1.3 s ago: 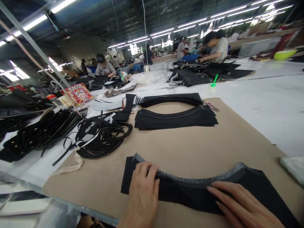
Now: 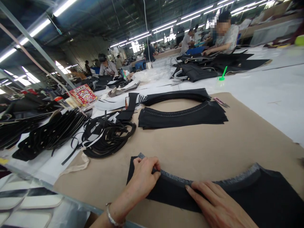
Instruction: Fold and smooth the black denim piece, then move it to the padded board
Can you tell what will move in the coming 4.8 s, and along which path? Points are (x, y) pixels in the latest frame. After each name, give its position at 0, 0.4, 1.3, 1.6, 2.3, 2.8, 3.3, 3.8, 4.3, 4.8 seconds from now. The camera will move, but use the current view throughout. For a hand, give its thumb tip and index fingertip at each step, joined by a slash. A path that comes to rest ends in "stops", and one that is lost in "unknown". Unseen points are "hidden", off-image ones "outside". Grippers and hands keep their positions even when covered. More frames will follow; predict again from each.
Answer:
curved black denim piece: (203, 198) (205, 198) (199, 198) (200, 198) (197, 196) (198, 196) (199, 196) (200, 192) stops
left hand: (157, 173)/(159, 172) (157, 173)/(157, 169) (144, 162)/(146, 161) (143, 163)/(146, 160) (141, 161)/(142, 156) (139, 158)/(141, 154) (135, 167)/(146, 161) (137, 159)/(147, 154) (138, 159)/(144, 159) (138, 158)/(143, 159)
right hand: (215, 204)/(188, 191) (184, 198)/(167, 181) (181, 193)/(166, 181) (180, 190)/(165, 180) (159, 185)/(150, 169) (156, 184)/(149, 169) (159, 185)/(150, 170) (151, 168)/(147, 160) (149, 164)/(147, 160) (150, 164)/(147, 164)

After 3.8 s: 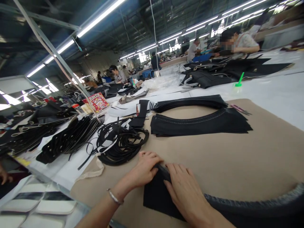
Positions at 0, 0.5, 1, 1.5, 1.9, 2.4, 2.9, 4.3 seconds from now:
curved black denim piece: (226, 213) (224, 212) (223, 211) (221, 209) (220, 209) (217, 207) (214, 204) (219, 209)
left hand: (155, 168)/(165, 164) (155, 169)/(162, 169) (155, 168)/(161, 169) (156, 164)/(163, 169) (156, 169)/(163, 169) (152, 177)/(160, 172) (151, 178)/(160, 172) (150, 174)/(159, 175)
right hand: (170, 179)/(165, 170) (167, 175)/(164, 170) (169, 175)/(165, 174) (174, 178)/(163, 173) (173, 181)/(163, 174) (175, 185)/(162, 171) (168, 179)/(158, 167) (174, 183)/(172, 178)

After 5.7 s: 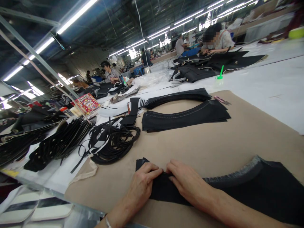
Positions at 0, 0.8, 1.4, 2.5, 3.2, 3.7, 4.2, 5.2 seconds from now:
curved black denim piece: (202, 192) (205, 194) (206, 197) (204, 207) (209, 211) (203, 210) (203, 217) (210, 225)
left hand: (155, 174)/(166, 172) (163, 180)/(176, 175) (164, 187)/(176, 179) (166, 197)/(184, 186) (183, 203)/(198, 191) (180, 200)/(194, 193) (187, 201)/(199, 193) (199, 215)/(214, 205)
right hand: (173, 177)/(169, 178) (180, 179)/(174, 183) (197, 186)/(193, 193) (201, 192)/(197, 199) (209, 197)/(202, 203) (210, 199)/(204, 205) (202, 200)/(196, 202) (238, 221)/(227, 225)

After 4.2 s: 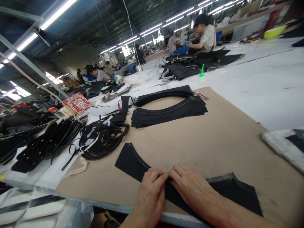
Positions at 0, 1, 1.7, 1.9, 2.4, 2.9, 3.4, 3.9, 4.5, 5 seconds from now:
curved black denim piece: (173, 191) (178, 196) (177, 197) (176, 197) (171, 194) stops
left hand: (161, 180)/(171, 173) (169, 189)/(182, 181) (178, 194)/(191, 188) (186, 198)/(198, 190) (186, 199)/(202, 189) (200, 201)/(214, 191) (207, 194)/(225, 193) (212, 201)/(225, 190) (211, 200)/(230, 189) (214, 201)/(231, 189)
right hand: (176, 180)/(171, 182) (199, 191)/(191, 195) (202, 192)/(201, 198) (203, 193)/(203, 199) (217, 193)/(221, 202) (220, 195)/(220, 196) (230, 194)/(228, 195) (241, 193)/(239, 199) (262, 196)/(240, 195) (266, 202)/(235, 192)

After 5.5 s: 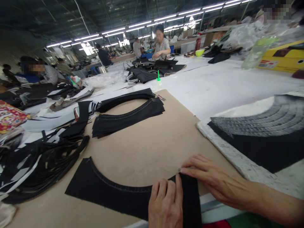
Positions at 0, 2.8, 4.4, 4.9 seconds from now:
curved black denim piece: (132, 203) (175, 98) stops
left hand: (175, 192)/(180, 176) (149, 131)/(153, 128) (238, 139)/(247, 140) (241, 138)/(264, 137)
right hand: (203, 178)/(181, 175) (271, 144)/(256, 138) unknown

